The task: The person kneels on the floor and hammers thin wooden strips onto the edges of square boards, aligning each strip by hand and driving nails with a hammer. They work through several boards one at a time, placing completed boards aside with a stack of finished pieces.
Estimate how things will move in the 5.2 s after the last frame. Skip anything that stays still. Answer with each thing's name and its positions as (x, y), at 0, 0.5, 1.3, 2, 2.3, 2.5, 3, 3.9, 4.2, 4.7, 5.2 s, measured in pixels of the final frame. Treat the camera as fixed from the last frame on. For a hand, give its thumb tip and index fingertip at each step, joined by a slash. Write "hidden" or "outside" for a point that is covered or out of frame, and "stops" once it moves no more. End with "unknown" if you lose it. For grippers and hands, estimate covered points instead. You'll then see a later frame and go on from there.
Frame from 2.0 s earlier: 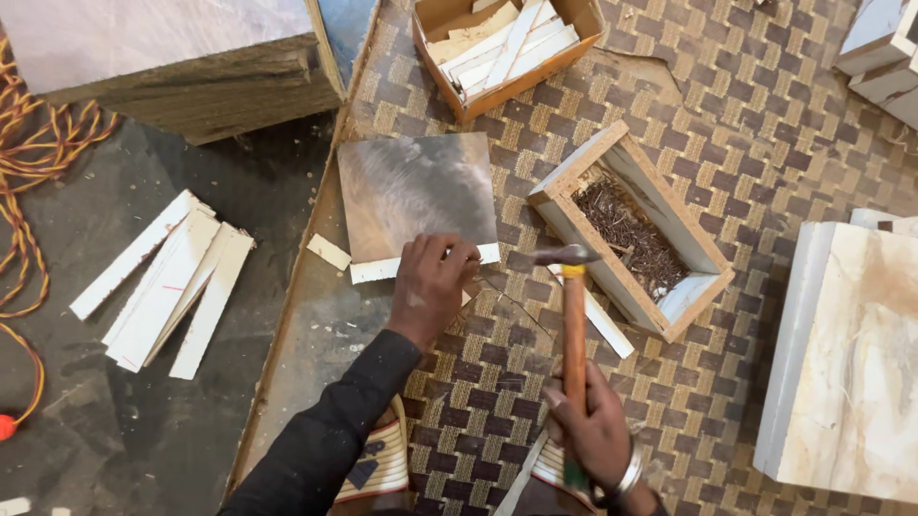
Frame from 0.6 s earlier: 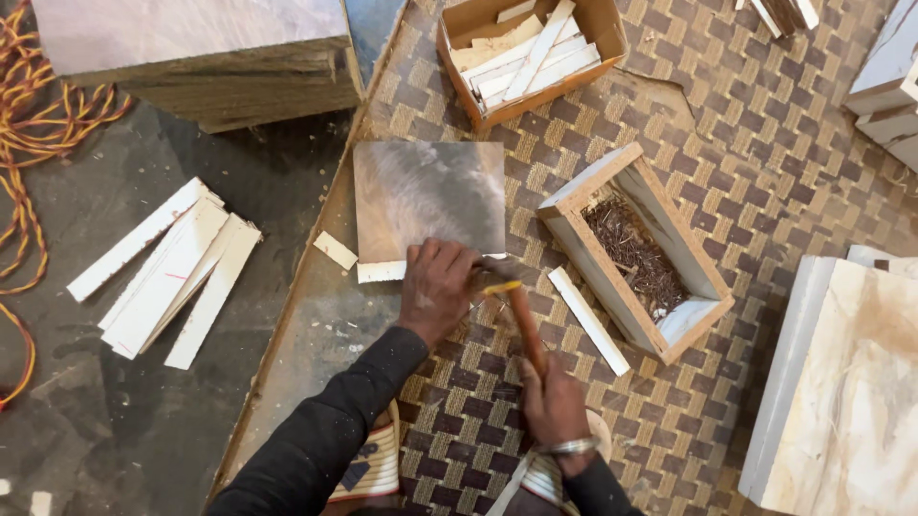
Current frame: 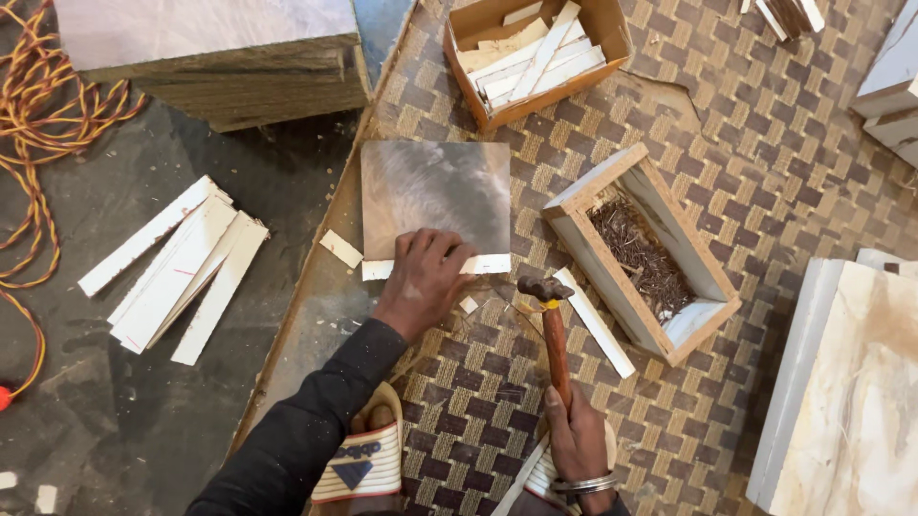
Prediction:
wooden-handled hammer: (555, 345) (554, 341) (552, 344) (544, 339) (555, 336) (552, 334) (545, 319) (536, 318) (540, 323) (551, 319) (562, 337)
left hand: (474, 282)/(467, 251) (452, 268)/(459, 259) (468, 282)/(472, 248) (473, 278)/(474, 244) stops
right hand: (554, 390)/(551, 402) (553, 388)/(548, 396) (552, 389)/(546, 392) (543, 382)/(540, 387) (551, 380)/(546, 390) (553, 379)/(550, 391) (548, 367)/(544, 372) (550, 368)/(542, 376) (551, 365)/(545, 361) (552, 364)/(542, 373) (550, 364)/(544, 365)

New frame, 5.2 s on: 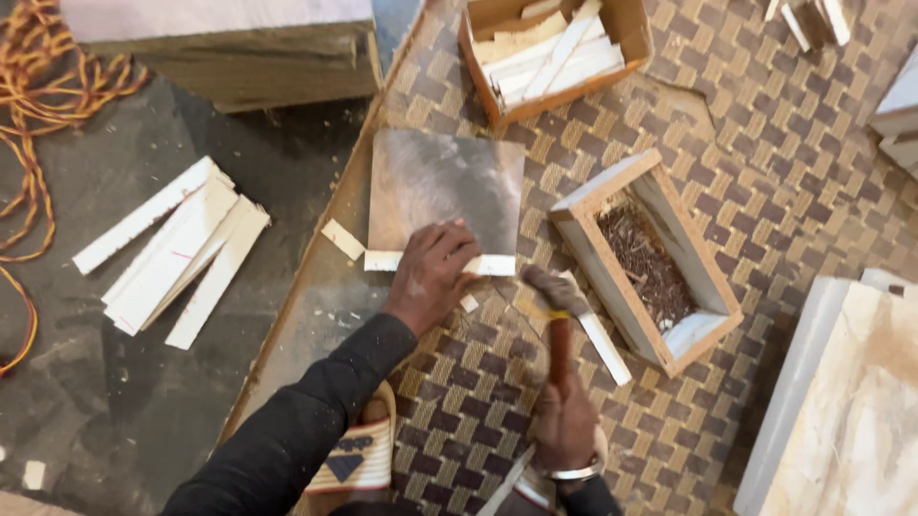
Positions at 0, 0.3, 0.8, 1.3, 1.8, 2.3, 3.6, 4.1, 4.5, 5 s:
wooden-handled hammer: (559, 344) (559, 337) (526, 322) (553, 332) (522, 326) (524, 308) (566, 358) stops
square marbled board: (445, 196) (445, 196) (445, 196) (445, 196) (445, 196) (445, 196) (440, 207) (436, 218) (440, 221) (463, 217)
long white strip: (486, 265) (486, 265) (486, 265) (486, 265) (486, 265) (486, 265) (441, 267) (435, 279) (433, 284) (455, 278)
left hand: (476, 282)/(476, 252) (479, 280)/(477, 251) (474, 274)/(477, 247) (480, 279)/(477, 249) (487, 274)/(480, 248) (480, 270)/(478, 243) (369, 277)/(364, 268) (367, 289)/(357, 282) (366, 290)/(354, 287) (388, 277)/(369, 277)
right hand: (546, 370)/(539, 369) (537, 369)/(544, 348) (524, 366)/(518, 372) (534, 364)/(529, 368) (529, 365)/(542, 345) (532, 361)/(545, 358) (505, 295)/(510, 257) (510, 312)/(516, 276) (516, 332)/(518, 298) (523, 320)/(528, 291)

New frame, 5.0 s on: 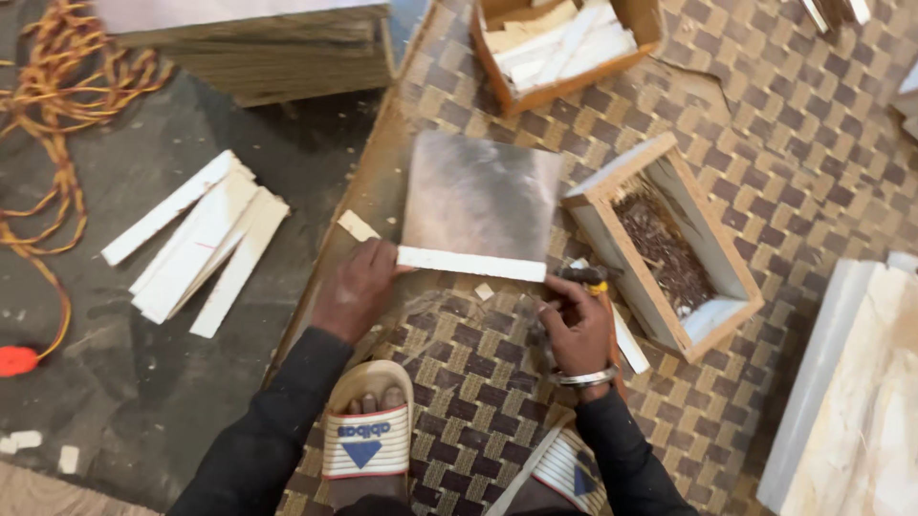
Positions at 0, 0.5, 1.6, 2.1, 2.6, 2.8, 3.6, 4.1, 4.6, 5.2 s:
long white strip: (472, 264) (469, 261) (473, 265) (471, 265) (470, 268) (473, 267) (478, 267) (468, 269) (454, 266) (453, 263)
short white strip offcut: (357, 226) (357, 226) (357, 226) (366, 236) (392, 265) (388, 265) (403, 266) (409, 266) hidden hidden
left hand: (407, 262)/(388, 262) (409, 259)/(395, 254) (418, 258)/(394, 257) (365, 258)/(360, 221) (378, 264)/(373, 259) (375, 266)/(380, 255) (399, 266)/(404, 241) (405, 285)/(394, 246) (426, 280)/(406, 242) (418, 277)/(406, 259)
right hand: (541, 305)/(546, 276) (519, 298)/(542, 252) (528, 298)/(541, 256) (506, 296)/(516, 250) (498, 278)/(493, 253) (502, 278)/(497, 253) (498, 276)/(499, 251) (451, 288)/(455, 251) (453, 279)/(444, 252) (448, 272)/(447, 251)

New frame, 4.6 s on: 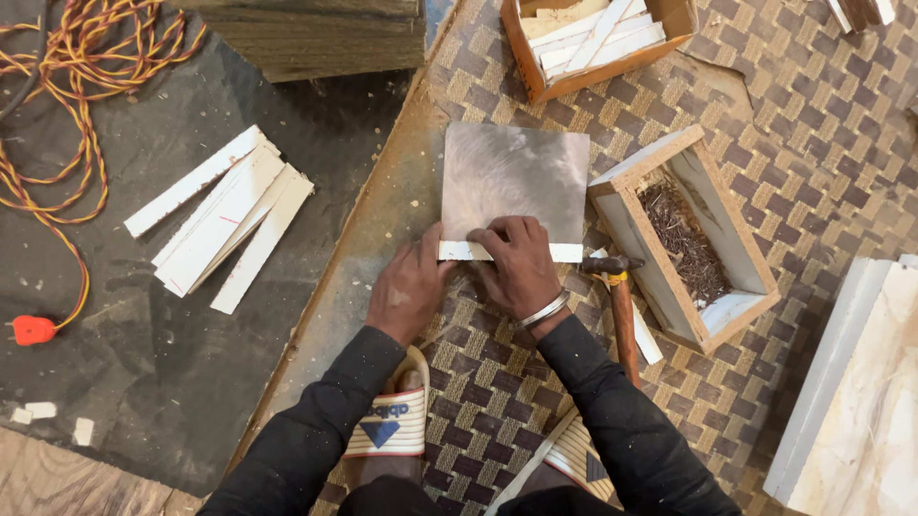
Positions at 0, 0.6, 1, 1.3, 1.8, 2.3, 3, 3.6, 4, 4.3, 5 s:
long white strip: (480, 251) (480, 247) (481, 247) (483, 246) (484, 244) (491, 243) (481, 240) (484, 240) (488, 241) (506, 245) (514, 243)
left hand: (452, 263)/(433, 225) (444, 260)/(432, 242) (443, 259)/(437, 243) (441, 255)/(436, 242) (441, 254)/(438, 244) (441, 253)/(438, 241) (445, 252)/(434, 245) (451, 250)/(455, 201) (450, 251)/(455, 211) (454, 252)/(457, 211) (453, 248)/(456, 226)
right hand: (480, 263)/(473, 235) (475, 256)/(476, 234) (475, 256)/(475, 231) (477, 254)/(475, 221) (477, 251)/(478, 226) (478, 251)/(479, 228) (474, 249)/(476, 231) (476, 252)/(479, 231) (478, 251)/(477, 227) (500, 268)/(511, 231) (626, 403)/(629, 393)

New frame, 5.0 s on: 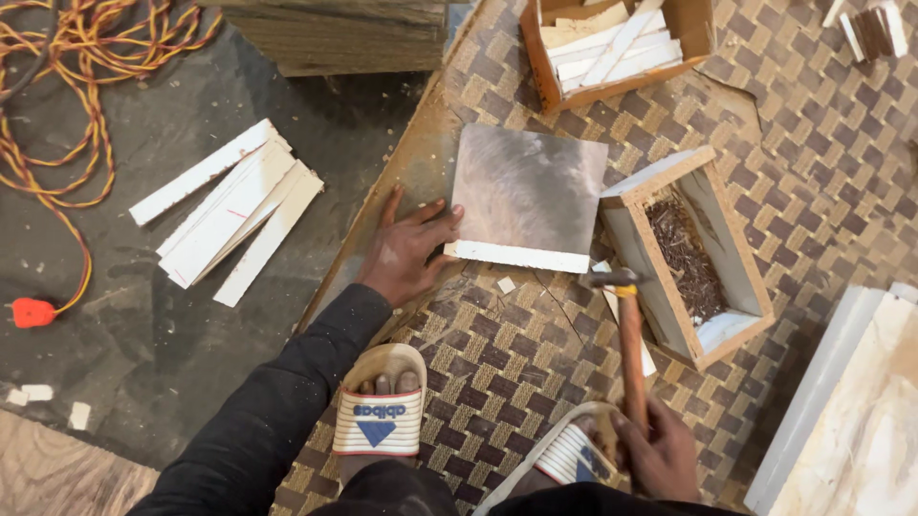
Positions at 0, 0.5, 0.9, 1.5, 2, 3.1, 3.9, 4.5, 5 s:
wooden-handled hammer: (631, 344) (563, 290) (535, 298) (549, 278) (557, 280) (554, 291) (533, 274) (539, 283) (528, 271)
square marbled board: (526, 195) (530, 185) (525, 174) (525, 168) (527, 170) (532, 166) stops
long white strip: (518, 257) (522, 247) (529, 237) (519, 233) (522, 232) (547, 230) (528, 226) (538, 226) (527, 224)
left hand: (457, 258)/(462, 237) (462, 252)/(469, 208) (465, 248)/(464, 198) (467, 243)/(464, 194) (461, 242)/(464, 196) (469, 239)/(468, 191) (475, 239)/(468, 187) (466, 227)/(472, 181) (463, 231)/(468, 184)
right hand: (617, 417)/(620, 407) (558, 362)/(567, 350) (541, 361)/(554, 345) (558, 349)/(566, 345) (558, 342)/(563, 351) (557, 332)/(560, 338) (551, 334)/(564, 329) (538, 333)/(543, 328) (545, 324)/(551, 321)

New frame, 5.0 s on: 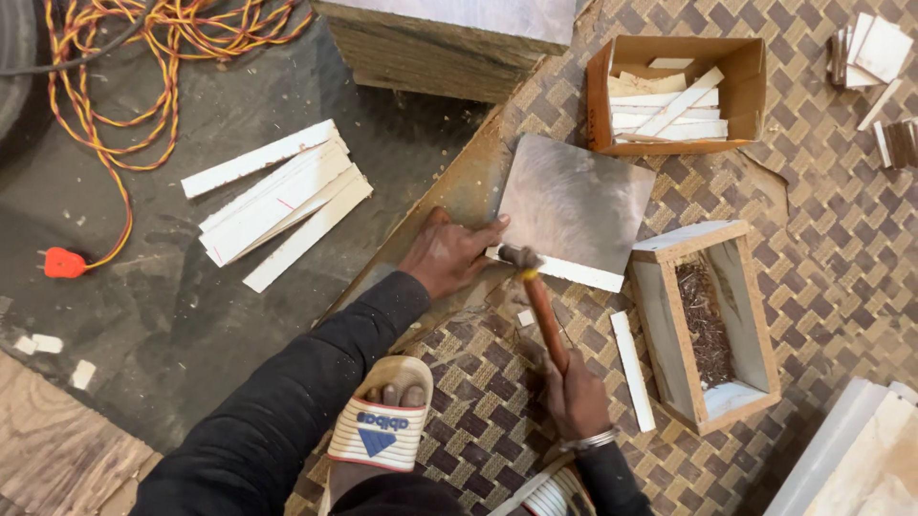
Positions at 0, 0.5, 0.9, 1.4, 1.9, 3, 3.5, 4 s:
wooden-handled hammer: (544, 311) (558, 331) (557, 317) (543, 308) (535, 306) (532, 302) (548, 310) (560, 324)
left hand: (493, 263)/(506, 219) (494, 257)/(508, 214) (495, 258)/(509, 216) (492, 260)/(507, 216) (494, 251)/(509, 210) (486, 258)/(506, 209) (487, 263)/(499, 196) (481, 260)/(501, 201)
right hand: (554, 367)/(560, 365) (560, 378)/(568, 372) (556, 367)/(567, 365) (555, 365)/(565, 369) (550, 367)/(553, 370) (546, 365)/(559, 363) (555, 366)/(570, 370) (564, 383)/(576, 381)

